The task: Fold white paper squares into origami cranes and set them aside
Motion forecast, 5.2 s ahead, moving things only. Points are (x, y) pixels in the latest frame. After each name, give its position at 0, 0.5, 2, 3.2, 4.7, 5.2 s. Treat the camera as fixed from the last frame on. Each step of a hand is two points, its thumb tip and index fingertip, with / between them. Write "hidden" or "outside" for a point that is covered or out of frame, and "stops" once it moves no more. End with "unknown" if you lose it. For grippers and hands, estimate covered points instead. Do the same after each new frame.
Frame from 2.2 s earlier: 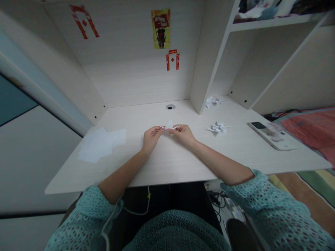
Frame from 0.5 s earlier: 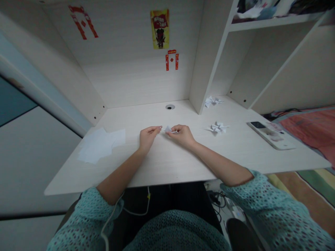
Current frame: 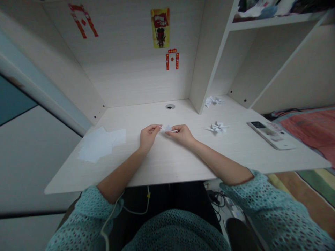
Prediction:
left hand: (161, 127)/(162, 126) (159, 126)/(160, 127) (164, 130)/(164, 131) (164, 130)/(165, 134) (163, 127)/(161, 134) (162, 127)/(160, 135)
right hand: (166, 132)/(168, 134) (165, 135)/(167, 137) (172, 124)/(170, 128) (169, 127)/(171, 130) (170, 130)/(171, 136) (170, 130)/(172, 137)

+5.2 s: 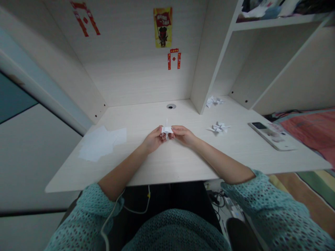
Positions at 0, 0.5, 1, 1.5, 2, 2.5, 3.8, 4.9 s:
left hand: (163, 127)/(161, 135) (166, 130)/(166, 135) (165, 128)/(164, 133) (164, 127)/(168, 132) (167, 131)/(165, 129) (169, 134)/(169, 132) (163, 133)/(164, 125) (166, 131)/(165, 126)
right hand: (172, 130)/(173, 136) (171, 128)/(173, 135) (175, 125)/(169, 124) (175, 126)/(169, 122) (172, 130)/(166, 126) (175, 132)/(169, 133) (166, 134)/(167, 137) (166, 136)/(166, 134)

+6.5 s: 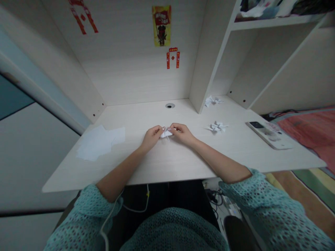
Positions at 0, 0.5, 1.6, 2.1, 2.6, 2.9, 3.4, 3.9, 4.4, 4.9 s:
white origami crane: (166, 133) (166, 130) (168, 126) (167, 130) (215, 136) (228, 141) (228, 138) stops
left hand: (166, 129)/(163, 135) (163, 127)/(161, 134) (162, 126)/(161, 128) (161, 127)/(161, 128) (162, 127)/(166, 130) (161, 125)/(167, 131) (162, 126)/(167, 132) (162, 128)/(167, 133) (159, 127)/(160, 128) (124, 140)/(114, 131)
right hand: (168, 129)/(171, 134) (171, 126)/(171, 130) (177, 119)/(174, 119) (175, 125)/(175, 126) (225, 132)/(223, 131) (238, 136)/(236, 136) (236, 132)/(235, 132) (225, 115)/(222, 113) (164, 137)/(161, 132) (164, 136)/(161, 131)

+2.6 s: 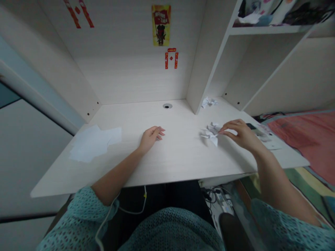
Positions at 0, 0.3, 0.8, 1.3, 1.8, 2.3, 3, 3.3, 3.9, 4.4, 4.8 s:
white origami crane: (211, 137) (223, 142) (224, 139) stops
white paper square: hidden hidden hidden hidden hidden hidden (104, 144) (119, 140) (155, 132) (159, 128) (159, 125)
left hand: (160, 127)/(164, 131) (160, 126)/(164, 132) (160, 127)/(165, 133) (160, 128)/(165, 133) (157, 128)/(158, 129) (121, 140)/(110, 131) (114, 140)/(103, 134) unknown
right hand: (221, 133)/(220, 132) (233, 138)/(231, 137) (231, 134)/(230, 133) (222, 118)/(219, 115) (162, 137)/(159, 132) (162, 137)/(159, 132) (162, 137)/(159, 132) (161, 137)/(159, 131) (162, 133)/(163, 133) (169, 124)/(170, 121) (169, 124)/(168, 123)

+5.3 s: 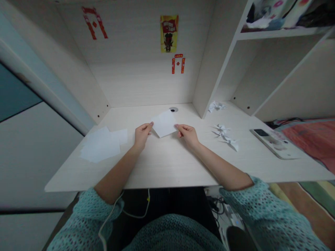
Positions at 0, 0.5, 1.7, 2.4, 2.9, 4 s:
white paper square: (164, 124) (165, 121) (163, 128) (161, 130) (164, 134) (167, 134)
left hand: (153, 124)/(153, 129) (153, 123)/(154, 125) (160, 128)/(155, 120) (160, 127)/(159, 126) (164, 130)/(164, 128) (165, 129)/(163, 135)
right hand: (176, 125)/(175, 130) (177, 125)/(175, 127) (174, 128)/(176, 130) (171, 131)/(172, 130) (169, 134)/(167, 128) (167, 134)/(168, 136)

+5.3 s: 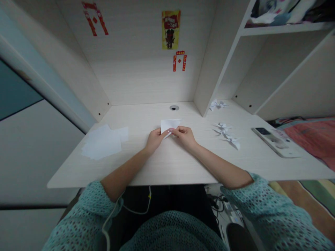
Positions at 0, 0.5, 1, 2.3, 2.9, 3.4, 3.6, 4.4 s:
white paper square: (167, 127) (169, 129) (170, 128) (171, 130) (169, 134) (163, 134) (158, 130) (158, 130)
left hand: (170, 131)/(170, 131) (171, 133)/(172, 133) (171, 134)/(171, 133) (167, 128)/(166, 132) (169, 130)/(168, 132) (163, 125)/(164, 127) (158, 122)/(159, 124) (155, 122)/(157, 124)
right hand: (171, 129)/(173, 135) (178, 123)/(178, 129) (183, 120)/(184, 127) (173, 127)/(176, 134) (172, 130)/(174, 137) (167, 134)/(169, 141) (167, 134)/(166, 141) (169, 133)/(171, 142)

